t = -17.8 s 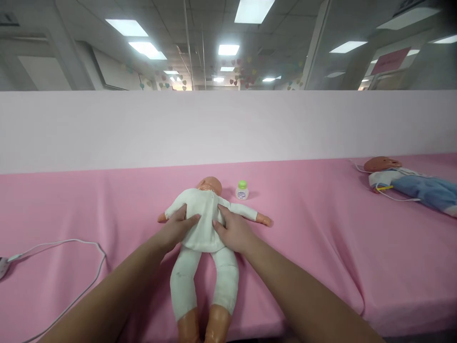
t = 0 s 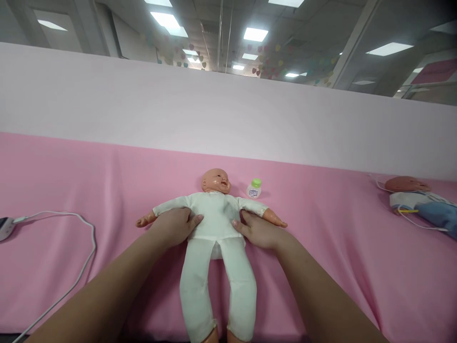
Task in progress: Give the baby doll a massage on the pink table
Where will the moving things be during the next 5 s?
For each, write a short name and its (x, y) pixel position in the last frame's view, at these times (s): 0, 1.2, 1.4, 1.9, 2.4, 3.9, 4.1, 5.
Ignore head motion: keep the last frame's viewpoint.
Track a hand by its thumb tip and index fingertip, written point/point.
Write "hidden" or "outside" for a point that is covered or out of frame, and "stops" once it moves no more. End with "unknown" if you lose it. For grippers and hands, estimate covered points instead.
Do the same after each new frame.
left hand: (201, 215)/(190, 226) (201, 211)/(192, 199) (202, 212)/(192, 201) (203, 213)/(194, 204) (187, 212)/(184, 214) (186, 219)/(189, 215) (186, 220)/(188, 216) (208, 172)/(205, 171)
right hand: (233, 223)/(236, 218) (226, 217)/(237, 201) (226, 216)/(236, 202) (228, 215)/(234, 205) (254, 215)/(247, 212) (248, 218)/(245, 216) (248, 219)/(246, 217) unknown

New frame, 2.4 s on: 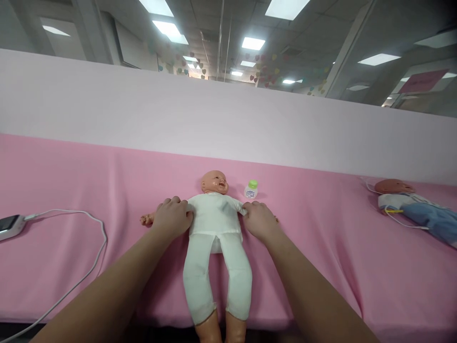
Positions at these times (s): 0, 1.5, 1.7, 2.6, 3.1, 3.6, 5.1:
left hand: (188, 211)/(185, 213) (187, 217)/(190, 214) (187, 218)/(189, 214) (208, 173)/(206, 173) (210, 173)/(211, 176) unknown

